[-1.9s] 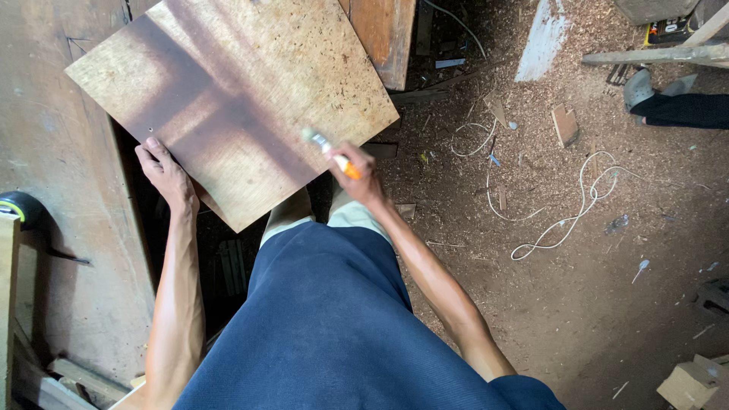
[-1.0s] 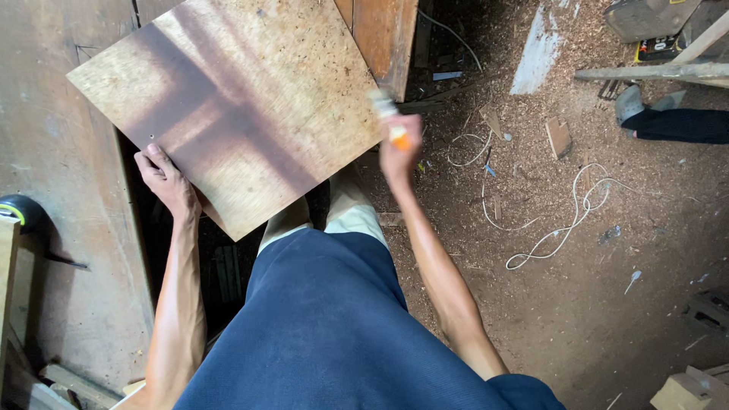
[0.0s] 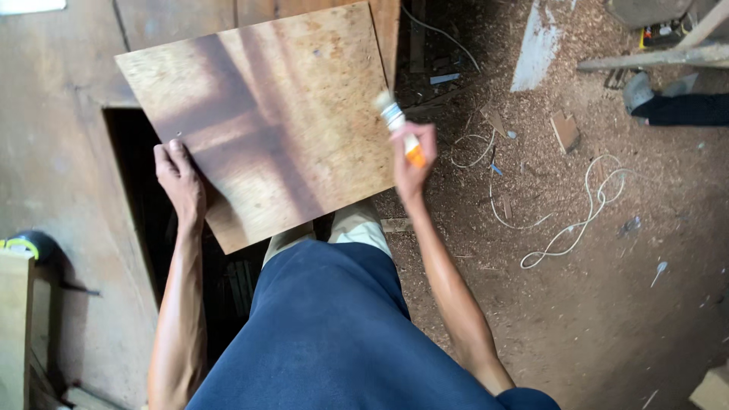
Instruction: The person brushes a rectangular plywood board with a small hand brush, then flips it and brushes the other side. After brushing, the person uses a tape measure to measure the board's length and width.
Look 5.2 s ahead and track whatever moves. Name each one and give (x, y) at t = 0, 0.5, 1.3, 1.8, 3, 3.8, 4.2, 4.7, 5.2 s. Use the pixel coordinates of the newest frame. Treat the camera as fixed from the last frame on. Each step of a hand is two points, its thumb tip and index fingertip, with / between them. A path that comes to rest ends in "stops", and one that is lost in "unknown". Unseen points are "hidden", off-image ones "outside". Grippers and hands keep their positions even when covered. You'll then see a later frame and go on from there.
rectangular plywood board: (269, 121) (303, 87) (359, 52) (366, 41) (363, 43) (358, 40) stops
small brush with orange and white handle: (400, 129) (419, 146) (417, 134) (478, 130) (401, 96) (454, 79) (455, 66) (502, 43) (442, 19)
left hand: (173, 141)/(182, 152) (199, 72)/(195, 87) (371, 50)/(368, 19) (373, 42)/(371, 10) (373, 41)/(375, 10) (370, 41)/(373, 9) (357, 43)/(364, 5) stops
right hand: (398, 132)/(404, 134) (415, 146)/(418, 146) (422, 134)/(424, 134) (453, 129)/(454, 135) (417, 97)/(425, 99) (446, 80)/(451, 85) (462, 64)/(465, 69) (481, 45)/(482, 50) (443, 24)/(449, 26)

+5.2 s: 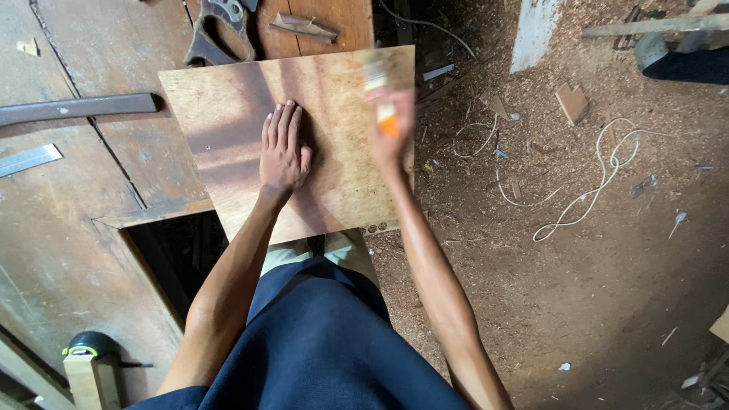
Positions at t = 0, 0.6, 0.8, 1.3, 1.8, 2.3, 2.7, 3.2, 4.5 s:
rectangular plywood board: (301, 142) (302, 141) (306, 135) (316, 123) (315, 125) (318, 113) stops
small brush with orange and white handle: (380, 96) (454, 115) (377, 160) (455, 177) (393, 197) (411, 183) (403, 192) (398, 192) (417, 208)
left hand: (303, 144)/(296, 108) (302, 142)/(295, 105) (307, 140)/(302, 103) (315, 128)/(307, 92) (317, 124)/(310, 88) (315, 119)/(307, 83) (318, 121)/(309, 82) (319, 118)/(310, 82) (323, 112)/(314, 75)
right hand: (383, 100)/(390, 101) (428, 121)/(433, 121) (391, 157)/(398, 157) (433, 179)/(435, 181) (406, 191)/(413, 196) (408, 186)/(411, 189) (395, 193)/(401, 199) (396, 194)/(401, 202) (417, 205)/(419, 212)

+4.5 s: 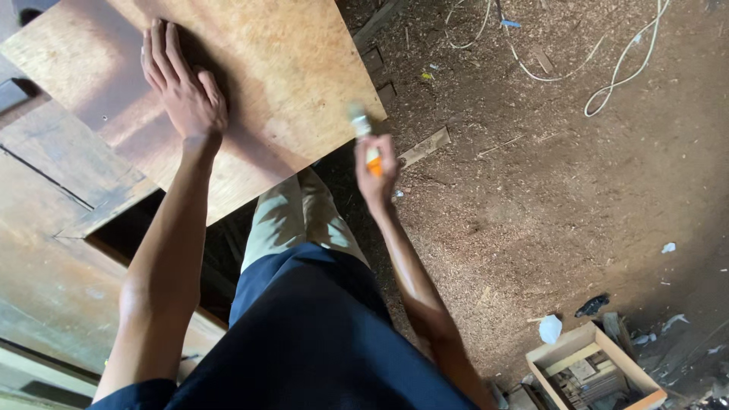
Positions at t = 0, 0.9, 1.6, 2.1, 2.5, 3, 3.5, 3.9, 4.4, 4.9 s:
rectangular plywood board: (199, 71) (193, 66) (198, 62) (200, 54) (197, 60) (195, 69) (199, 68) (190, 59) (196, 65) (200, 65)
small brush with orange and white handle: (367, 140) (328, 153) (363, 152) (379, 137) (396, 123) (368, 115) (356, 98) (336, 82) (342, 56) (338, 88)
left hand: (202, 63)/(170, 20) (194, 59)/(164, 15) (192, 52)/(160, 9) (194, 49)/(162, 7) (194, 52)/(159, 10) (198, 52)/(164, 13) (194, 53)/(162, 12) (196, 57)/(160, 12) (196, 58)/(162, 12) (200, 60)/(167, 15)
right hand: (366, 137)/(371, 144) (325, 155)/(334, 151) (373, 151)/(378, 153) (377, 137)/(382, 142) (390, 129)/(396, 134) (349, 121)/(354, 124) (349, 94)/(358, 106) (324, 89)/(331, 92) (327, 64)/(330, 68) (347, 76)/(355, 84)

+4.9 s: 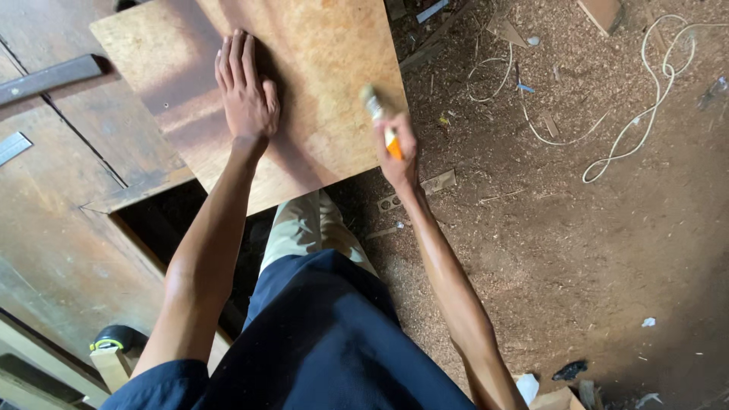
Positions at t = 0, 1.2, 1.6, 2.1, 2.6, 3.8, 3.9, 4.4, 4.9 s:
rectangular plywood board: (264, 80) (249, 130) (254, 132) (250, 144) (231, 134) (225, 141) (224, 141) (225, 141) (231, 142)
small brush with orange and white handle: (383, 122) (292, 221) (270, 256) (281, 227) (248, 244) (238, 227) (242, 231) (231, 203) (218, 157)
left hand: (266, 75)/(247, 32) (189, 240)/(185, 239) (197, 232)/(215, 236) (193, 233)/(202, 227) (187, 240)/(199, 229) (179, 239)/(201, 228) (178, 239)/(201, 228) (180, 239)/(203, 229) (188, 236)/(205, 230)
right hand: (393, 113)/(399, 122) (292, 220)/(301, 218) (270, 258)/(275, 252) (278, 236)/(284, 232) (252, 252)/(251, 248) (240, 227)/(242, 226) (245, 228)/(245, 225) (231, 203)/(230, 203) (223, 172)/(221, 173)

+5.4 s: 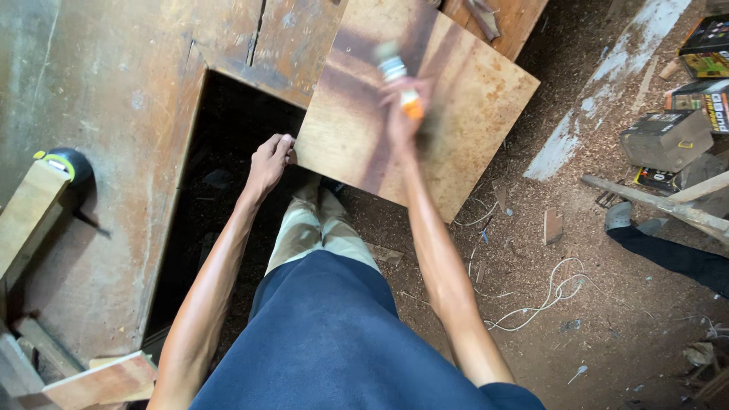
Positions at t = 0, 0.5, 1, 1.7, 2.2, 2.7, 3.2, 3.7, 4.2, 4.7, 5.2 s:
rectangular plywood board: (410, 107) (406, 101) (399, 100) (401, 99) (405, 102) (422, 106) (434, 103) (433, 111) (429, 121) (431, 119) (439, 112)
small brush with orange and white handle: (401, 82) (346, 104) (399, 32) (406, 39) (390, 91) (401, 118) (443, 93) (515, 110) (484, 111) (532, 124) (498, 158)
left hand: (287, 137)/(293, 147) (284, 138)/(289, 144) (286, 147)/(282, 145) (288, 149)/(282, 146) (296, 151)/(288, 148) (326, 146)/(311, 124) (343, 144)/(335, 116) (407, 150)/(435, 104) (405, 157)/(432, 115) stops
right hand: (395, 90)/(397, 88) (352, 101)/(353, 99) (389, 37)/(393, 33) (402, 40)/(408, 34) (397, 90)/(401, 92) (400, 121)/(402, 119) (441, 103)/(448, 99) (495, 103)/(499, 104) (500, 114)/(500, 115) (525, 124)/(521, 129) (494, 158)/(493, 161)

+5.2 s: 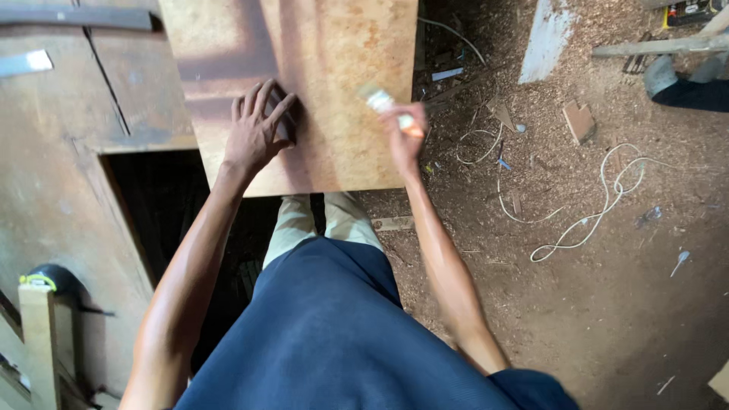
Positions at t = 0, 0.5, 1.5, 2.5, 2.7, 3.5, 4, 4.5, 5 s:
rectangular plywood board: (298, 91) (300, 93) (293, 84) (282, 73) (275, 100) (284, 105) (278, 104) (300, 91) (295, 93)
small brush with orange and white handle: (392, 112) (370, 145) (447, 120) (473, 40) (427, 47) (412, 56) (407, 60) (305, 168) (390, 135)
left hand: (290, 149)/(291, 94) (287, 142)/(274, 95) (184, 175)/(184, 142) unknown
right hand: (387, 113)/(389, 117) (374, 140)/(377, 145) (418, 126)/(439, 129) (438, 10)/(462, 34) (396, 31)/(417, 47) (384, 44)/(403, 58) (397, 35)/(403, 54) (303, 165)/(307, 162) (375, 140)/(380, 140)

